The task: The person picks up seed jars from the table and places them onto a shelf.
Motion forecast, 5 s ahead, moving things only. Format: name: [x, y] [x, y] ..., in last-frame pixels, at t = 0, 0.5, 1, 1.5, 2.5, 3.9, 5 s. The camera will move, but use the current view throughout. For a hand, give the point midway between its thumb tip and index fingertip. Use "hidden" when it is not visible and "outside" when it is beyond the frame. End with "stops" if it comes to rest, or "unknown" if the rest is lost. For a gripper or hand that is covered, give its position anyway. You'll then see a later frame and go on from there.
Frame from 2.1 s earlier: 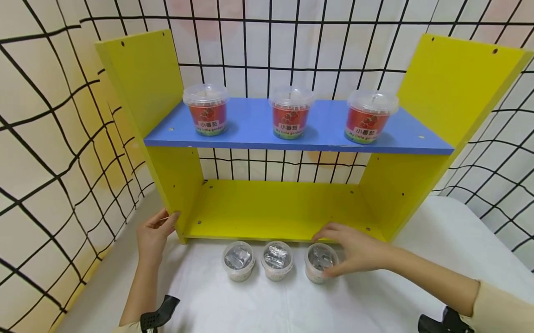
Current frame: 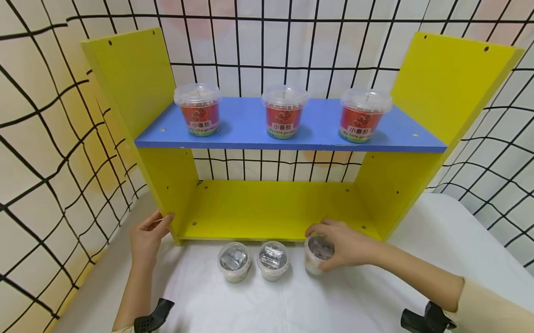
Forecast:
small white seed jar with foil packet: [319, 253] [323, 248] [331, 233] [339, 220] [346, 215] stops
right hand: [316, 252] [320, 246] [328, 232] [334, 219] [343, 215] [318, 215] [283, 240]

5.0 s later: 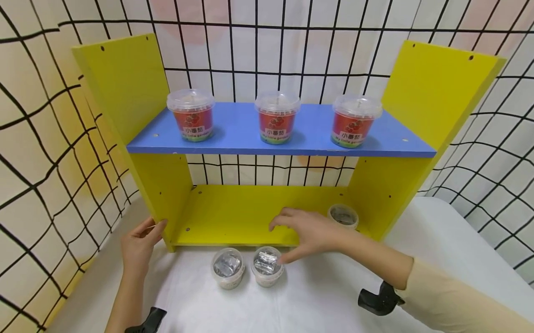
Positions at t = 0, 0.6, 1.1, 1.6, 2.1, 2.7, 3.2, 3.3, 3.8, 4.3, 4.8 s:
small white seed jar with foil packet: [268, 265] [268, 265] [266, 265] [264, 266] [264, 266] [273, 256] [278, 245] [280, 244] [282, 236] [284, 227] [282, 222]
right hand: [277, 245] [265, 257] [260, 267] [260, 268] [263, 267] [271, 258] [277, 249] [278, 246] [281, 238] [282, 229] [280, 221]

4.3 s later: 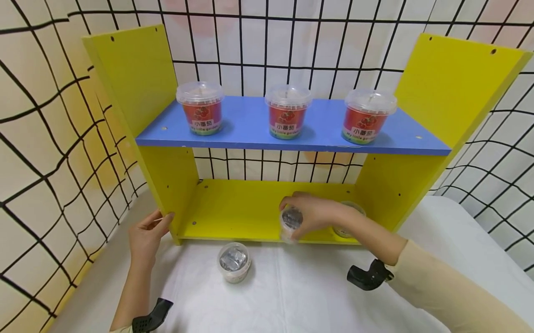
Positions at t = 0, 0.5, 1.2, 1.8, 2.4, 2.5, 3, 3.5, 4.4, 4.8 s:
right hand: [289, 225] [287, 217] [285, 217] [285, 217] [287, 209] [288, 209] [281, 219] [268, 226] [235, 250] [228, 264]

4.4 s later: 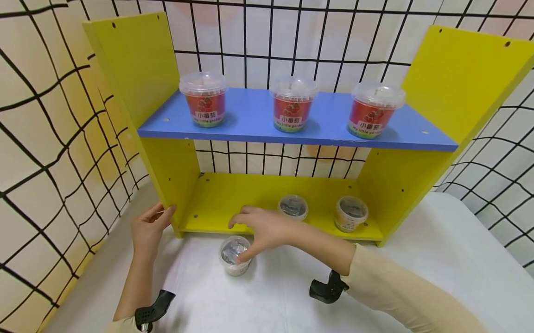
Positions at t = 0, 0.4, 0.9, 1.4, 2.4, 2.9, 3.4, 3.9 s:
small white seed jar with foil packet: [236, 255] [234, 256] [233, 256] [241, 247] [241, 231] [235, 221] [224, 209] [220, 208]
right hand: [237, 244] [230, 258] [231, 257] [239, 248] [239, 230] [233, 221] [222, 208] [217, 207]

